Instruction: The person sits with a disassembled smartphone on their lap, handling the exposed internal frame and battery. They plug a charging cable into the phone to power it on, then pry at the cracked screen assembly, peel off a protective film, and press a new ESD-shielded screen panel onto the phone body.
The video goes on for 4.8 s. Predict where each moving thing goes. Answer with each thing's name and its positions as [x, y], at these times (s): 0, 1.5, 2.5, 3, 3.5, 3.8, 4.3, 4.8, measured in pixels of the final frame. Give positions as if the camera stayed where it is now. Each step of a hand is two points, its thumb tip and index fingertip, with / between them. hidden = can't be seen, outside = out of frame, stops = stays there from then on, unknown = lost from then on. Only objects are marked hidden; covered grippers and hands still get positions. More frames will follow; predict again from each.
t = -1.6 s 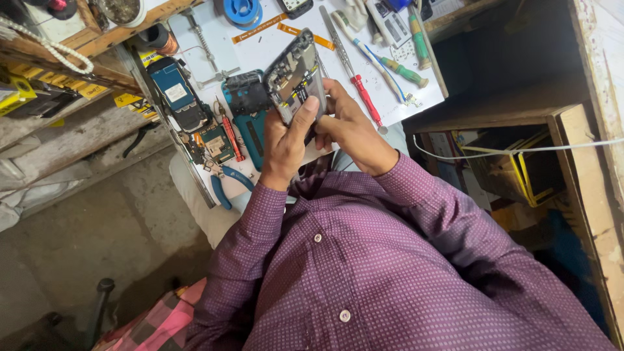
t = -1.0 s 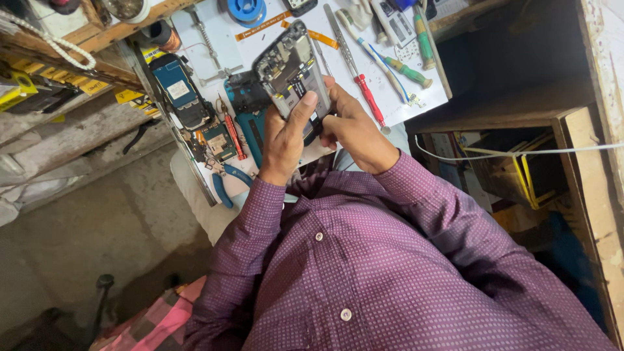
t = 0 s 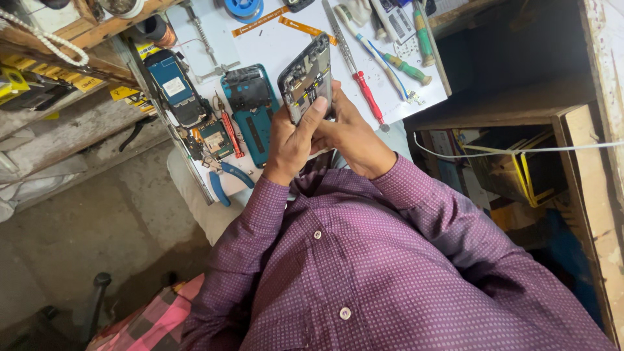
opened smartphone with cracked screen: [307, 83] [190, 96] [211, 122] [234, 91] [282, 83] [320, 89] [341, 88] [329, 117]
small black phone component: hidden [325, 127] [253, 91] hidden hidden hidden [248, 113] [248, 113]
left hand: [319, 102]/[331, 84] [196, 103]/[208, 74] [216, 122]/[226, 99] [242, 94]/[237, 61] [247, 93]/[264, 56] [280, 110]/[295, 95] [323, 110]/[333, 100] [309, 91]/[304, 80]
right hand: [311, 118]/[314, 82] [331, 124]/[322, 91] [263, 96]/[252, 74] [308, 89]/[298, 89] [324, 96]/[329, 74] [346, 65]/[344, 38] [363, 38]/[353, 29] [340, 69]/[329, 65]

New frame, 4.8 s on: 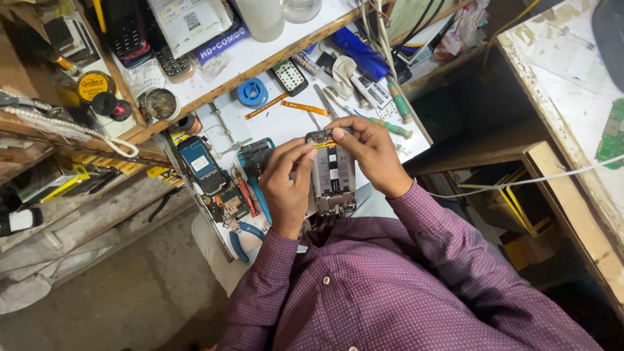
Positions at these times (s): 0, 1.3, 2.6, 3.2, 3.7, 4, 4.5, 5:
opened smartphone with cracked screen: [332, 173] [335, 178] [335, 182] [334, 184] stops
left hand: [312, 153]/[307, 145] [317, 157]/[311, 152] [318, 166]/[315, 157] [314, 166]/[303, 145] stops
right hand: [337, 132]/[328, 130] [335, 140]/[327, 138] [333, 143]/[325, 141] [334, 145]/[324, 144] [331, 149]/[322, 145] stops

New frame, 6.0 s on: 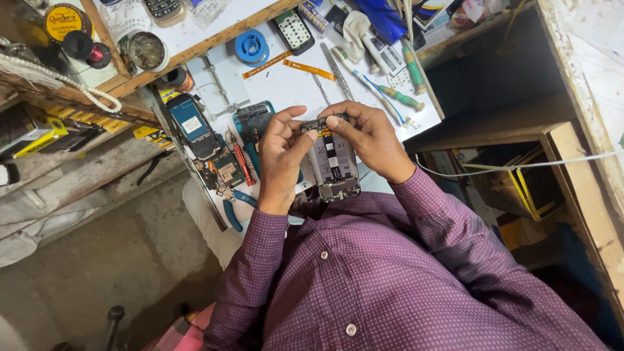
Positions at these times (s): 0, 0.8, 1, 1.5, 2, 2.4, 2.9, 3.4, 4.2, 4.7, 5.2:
opened smartphone with cracked screen: [331, 158] [333, 163] [335, 163] [324, 152] [319, 141] [322, 141] [330, 141] [341, 153] [277, 167] [259, 153] [242, 129]
white sliding work tray: [295, 102] [295, 102] [295, 102] [295, 102] [295, 102] [295, 102] [295, 102] [295, 102] [295, 102] [284, 94] [272, 75]
left hand: [313, 135]/[304, 111] [316, 141]/[318, 139] [317, 144]/[318, 141] [293, 129]/[294, 127] [278, 122]/[283, 122] [280, 123]/[287, 120] [271, 130]/[255, 98] [297, 141]/[308, 116] [282, 162]/[276, 142] [285, 156]/[279, 151] [283, 148]/[283, 140]
right hand: [330, 121]/[321, 117] [328, 127]/[318, 126] [328, 127]/[320, 128] [341, 129]/[326, 110] [343, 141]/[331, 127] [341, 146]/[332, 126] [351, 143]/[342, 127] [358, 146]/[348, 134] [362, 170]/[363, 165] [348, 147]/[350, 146] [335, 114]/[338, 110]

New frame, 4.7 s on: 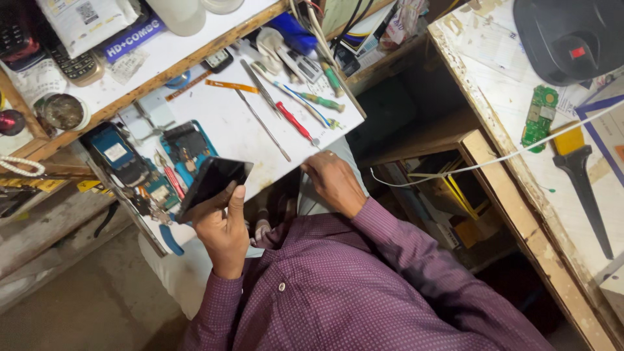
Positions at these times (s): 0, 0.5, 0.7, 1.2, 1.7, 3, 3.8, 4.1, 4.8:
opened smartphone with cracked screen: [215, 189] [193, 168] [187, 164] [173, 193] [191, 188] [219, 136] [248, 131] [239, 140] [256, 145]
white charging cable: hidden hidden hidden hidden [353, 142] [352, 134] [336, 137] [341, 162] [309, 187]
white sliding work tray: [224, 132] [211, 115] stops
left hand: [241, 188]/[235, 184] [238, 181]/[238, 173] [234, 177]/[236, 169] [225, 203]/[227, 193] [238, 201]/[241, 192] [227, 149]/[233, 141] [264, 154]/[265, 148] [263, 158]/[265, 153] [281, 163]/[285, 157]
right hand: [306, 170]/[308, 169] [289, 140]/[292, 135] [331, 110]/[332, 108] [302, 105]/[318, 103] [335, 170]/[340, 170] [377, 114]/[368, 120] [366, 122]/[354, 128] [356, 152]/[347, 161] [301, 191]/[305, 175]

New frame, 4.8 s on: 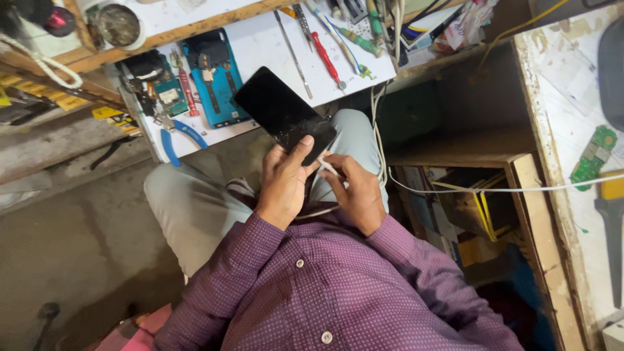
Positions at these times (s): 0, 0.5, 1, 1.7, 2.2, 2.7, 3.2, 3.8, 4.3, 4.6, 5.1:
opened smartphone with cracked screen: [285, 115] [268, 108] [279, 99] [279, 100] [271, 94] [283, 89] [285, 97] [288, 99] stops
white charging cable: [330, 171] [331, 148] [326, 131] [325, 130] [324, 133] [331, 147] [328, 158] [329, 160] stops
left hand: [306, 140]/[311, 135] [276, 127]/[277, 123] [289, 114]/[293, 110] [292, 116]/[295, 111] [296, 120]/[298, 113] [311, 127]/[316, 124] [311, 138]/[314, 130] [314, 140]/[317, 134] [314, 139]/[316, 134] [316, 142]/[318, 136] [316, 142]/[320, 141]
right hand: [320, 173]/[329, 158] [326, 152]/[330, 138] [329, 132]/[332, 130] [329, 131]/[332, 127] [327, 137]/[334, 136] [332, 152]/[334, 146] [339, 154]/[327, 155] [341, 151]/[327, 154] stops

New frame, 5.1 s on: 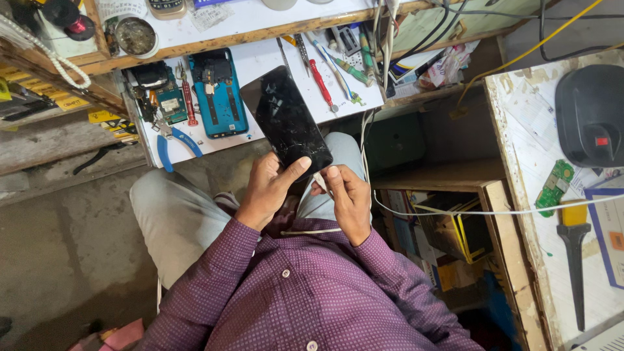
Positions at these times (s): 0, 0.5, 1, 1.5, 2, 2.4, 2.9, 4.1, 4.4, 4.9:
opened smartphone with cracked screen: [286, 122] [287, 122] [289, 123] [288, 122] [289, 124] [289, 125] [278, 119] [322, 173] [327, 197] [311, 170]
white charging cable: [321, 181] [322, 183] [322, 186] [321, 185] [321, 185] [320, 186] [317, 175] [306, 229] stops
left hand: [307, 160]/[310, 160] [307, 161]/[310, 156] [308, 164]/[311, 157] [309, 163]/[309, 155] [308, 163]/[309, 156] [307, 163]/[310, 154] [302, 156]/[304, 142] [288, 175]/[306, 154] [298, 179]/[313, 162] [285, 161]/[279, 135]
right hand: [333, 170]/[318, 176] [336, 167]/[322, 171] [329, 165]/[322, 156] [329, 164]/[322, 156] [329, 165]/[321, 157] [329, 165]/[320, 158] [318, 180]/[324, 171] [355, 160]/[333, 147] [325, 181]/[314, 149] [318, 169]/[319, 146]

